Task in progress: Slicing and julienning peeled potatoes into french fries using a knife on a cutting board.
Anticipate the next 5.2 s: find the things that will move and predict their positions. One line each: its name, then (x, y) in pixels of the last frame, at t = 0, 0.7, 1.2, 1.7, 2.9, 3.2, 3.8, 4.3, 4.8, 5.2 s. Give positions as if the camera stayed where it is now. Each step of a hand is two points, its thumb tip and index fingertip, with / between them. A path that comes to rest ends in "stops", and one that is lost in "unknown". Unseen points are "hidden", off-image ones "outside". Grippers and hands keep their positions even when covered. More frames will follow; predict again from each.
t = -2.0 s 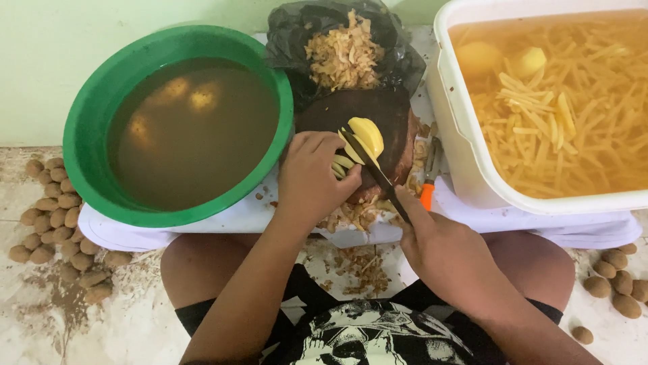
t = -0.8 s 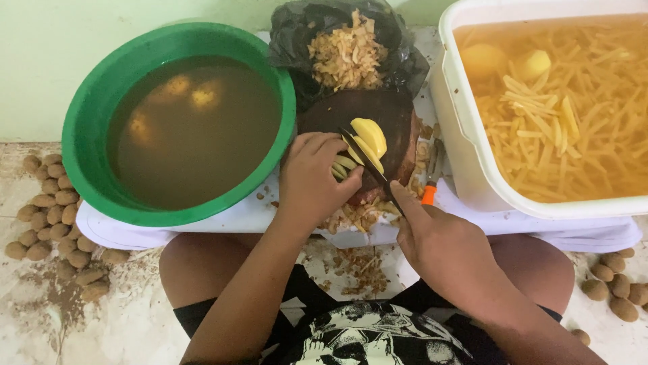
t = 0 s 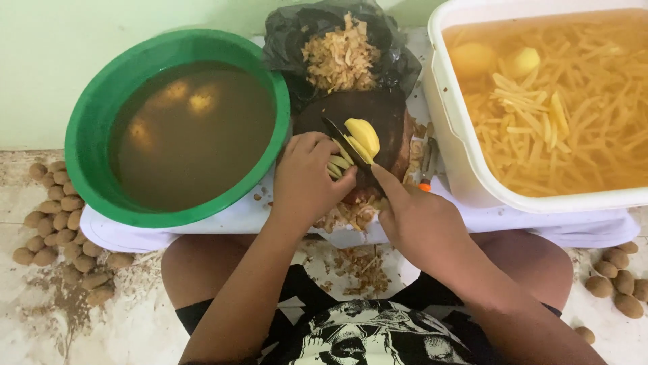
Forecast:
black-handled kitchen knife: (357, 158) (410, 161) (406, 169) (364, 180) (356, 179) (353, 173) (355, 175) (350, 174) (355, 172) (366, 180)
bunch of cut potato strips: (340, 164) (362, 165) (342, 166) (349, 150) stops
peeled potato slice: hidden (356, 135) (350, 132) (319, 148) (335, 161) (334, 160) (333, 160) (334, 161) (335, 149) (342, 146)
left hand: (349, 171)/(337, 151) (356, 169)/(362, 155) (336, 140)/(340, 128) (310, 160)/(310, 150) (337, 175)/(330, 158) (336, 176)/(329, 155) (336, 178)/(328, 161) (335, 175)/(328, 160) (335, 171)/(334, 159) (345, 179)/(346, 152)
right hand: (387, 207)/(382, 166) (435, 214)/(435, 171) (429, 230)/(430, 179) (396, 229)/(387, 188) (386, 231)/(378, 190) (384, 226)/(377, 186) (386, 225)/(380, 186) (379, 231)/(376, 188) (395, 224)/(383, 187) (406, 234)/(384, 193)

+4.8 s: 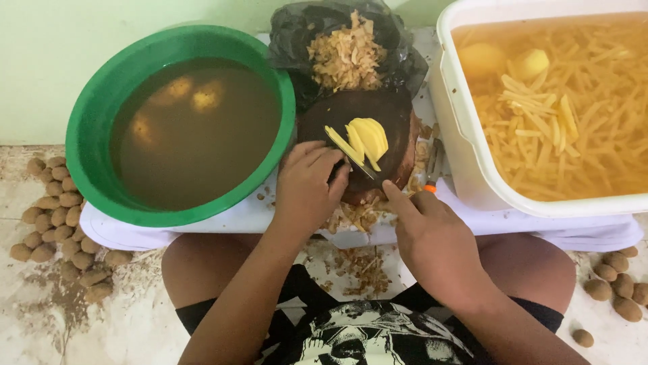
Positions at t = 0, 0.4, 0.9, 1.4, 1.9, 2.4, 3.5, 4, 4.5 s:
black-handled kitchen knife: (361, 170) (373, 178) (440, 161) (434, 177) (375, 175) (399, 159) (366, 177) (365, 180) (359, 174)
bunch of cut potato strips: (357, 143) (360, 145) (369, 158) (369, 158) (366, 143) (390, 123) (387, 129) stops
peeled potato slice: (371, 137) (371, 137) (380, 141) (384, 128) (358, 99) (371, 144) (342, 159) stops
left hand: (342, 169)/(341, 156) (352, 177)/(353, 149) (365, 133)/(388, 118) (371, 122)/(385, 120) (347, 106)/(352, 81) (358, 144)/(371, 138) (344, 180)/(335, 159) (346, 181)/(334, 161) (345, 181)/(337, 155)
right hand: (402, 224)/(391, 185) (413, 234)/(391, 192) (454, 230)/(469, 189) (452, 244)/(467, 205) (399, 224)/(394, 187) (423, 204)/(422, 172) (396, 233)/(390, 196) (394, 235)/(391, 198) (390, 230)/(381, 193)

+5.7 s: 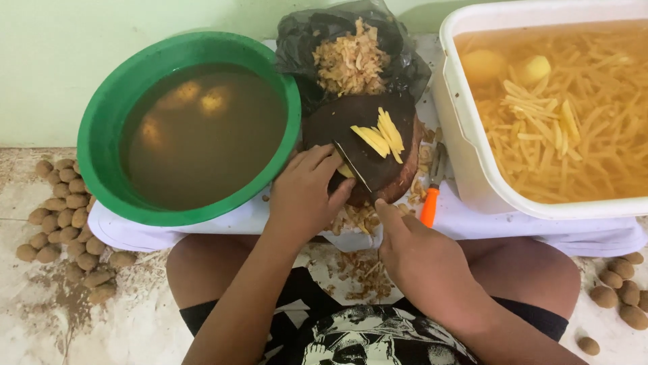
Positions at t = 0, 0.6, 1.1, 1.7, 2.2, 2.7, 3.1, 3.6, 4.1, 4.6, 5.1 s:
black-handled kitchen knife: (360, 178) (364, 171) (359, 182) (364, 172) (357, 186) (360, 180) (362, 176) (371, 180) (426, 168) (374, 193) (383, 183)
peeled potato slice: (344, 167) (343, 165) (343, 170) (341, 166) (340, 169) (342, 169) (357, 151) (364, 156) hidden hidden hidden
peeled potato slice: (371, 141) (371, 141) (371, 141) (371, 141) (371, 141) (371, 141) (371, 141) (371, 141) (378, 145) (344, 145) (352, 163)
left hand: (347, 184)/(340, 152) (346, 183)/(337, 162) (341, 185)/(337, 160) (337, 179)/(336, 165) (334, 178)/(333, 169) (336, 176)/(333, 169) (347, 173)/(351, 155) (362, 183)/(362, 146) (363, 135)/(370, 131) (322, 142)/(327, 137) (346, 179)/(343, 163)
right hand: (388, 240)/(383, 201) (387, 226)/(387, 190) (389, 238)/(385, 202) (387, 225)/(386, 189) (384, 236)/(381, 205) (387, 231)/(389, 194) (399, 227)/(390, 189) (399, 230)/(392, 194) (441, 231)/(452, 191) (403, 242)/(395, 205) (404, 231)/(403, 196)

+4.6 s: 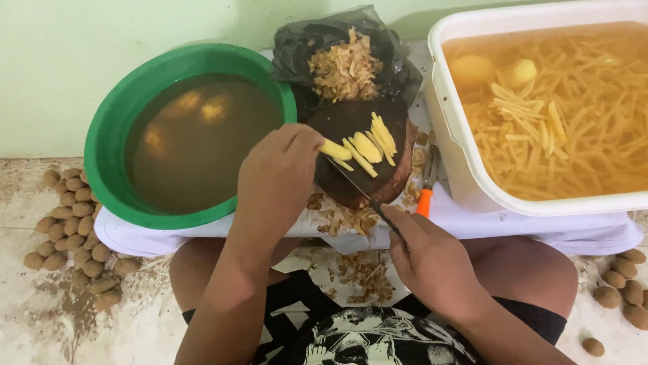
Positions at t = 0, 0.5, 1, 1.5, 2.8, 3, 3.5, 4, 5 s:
black-handled kitchen knife: (368, 197) (376, 186) (371, 187) (367, 185) (364, 184) (363, 184) (362, 184) (357, 179) (357, 182)
peeled potato slice: (334, 150) (346, 168) stops
left hand: (313, 148)/(318, 143) (341, 183)/(337, 167) (349, 185)/(338, 164) (348, 187)/(337, 166) (348, 186)/(336, 166) (347, 187)/(337, 166) (347, 185)/(336, 160) (345, 185)/(336, 163) (343, 183)/(335, 167)
right hand: (397, 244)/(389, 208) (397, 234)/(397, 199) (398, 239)/(392, 199) (397, 236)/(392, 198) (394, 235)/(390, 200) (395, 236)/(389, 201) (395, 237)/(389, 200) (383, 235)/(382, 197) (386, 234)/(383, 200)

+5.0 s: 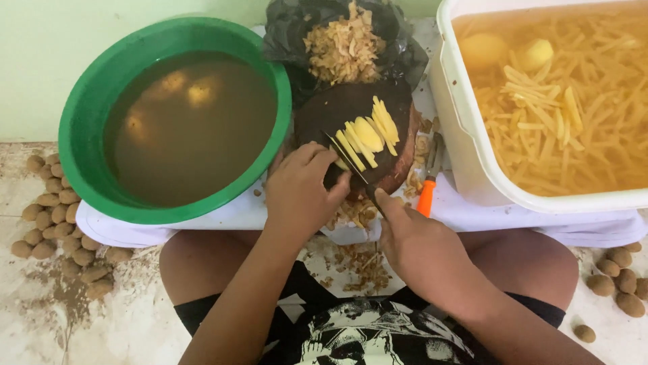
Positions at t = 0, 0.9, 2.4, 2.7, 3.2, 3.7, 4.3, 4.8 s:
black-handled kitchen knife: (356, 172) (356, 175) (440, 156) (449, 159) (425, 173) (384, 193) (382, 179) (374, 181)
bunch of cut potato strips: (383, 126) (383, 126) (383, 126) (383, 126) (383, 126) (367, 140) (374, 133) (370, 131)
rounded potato end slice: (369, 135) (369, 135) (374, 138) (377, 133) (361, 111) (339, 128) (341, 144) (343, 160)
left hand: (341, 174)/(333, 157) (336, 175)/(331, 159) (385, 156)/(366, 115) (373, 151)/(365, 114) (344, 116)/(353, 102) (327, 128)/(347, 117) (343, 154)/(347, 148) (345, 179)/(339, 161)
right hand: (387, 228)/(384, 192) (390, 232)/(383, 193) (459, 229)/(465, 184) (466, 229)/(473, 185) (443, 233)/(452, 192) (419, 252)/(414, 215) (407, 226)/(407, 194) (399, 231)/(399, 198)

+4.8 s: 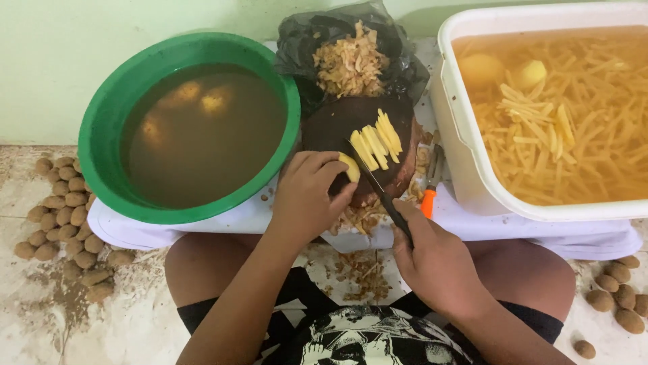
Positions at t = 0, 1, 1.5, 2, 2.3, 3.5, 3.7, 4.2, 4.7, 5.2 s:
black-handled kitchen knife: (377, 189) (367, 190) (360, 182) (359, 188) (358, 186) (371, 183) (365, 178) (370, 176) (367, 182) (363, 177)
right hand: (400, 237)/(401, 205) (398, 243)/(392, 207) (387, 234)/(386, 198) (389, 242)/(384, 204) (383, 238)/(384, 202) (403, 237)/(400, 200) (396, 235)/(391, 197) (397, 228)/(396, 190) (400, 235)/(395, 198) (390, 225)/(389, 188)

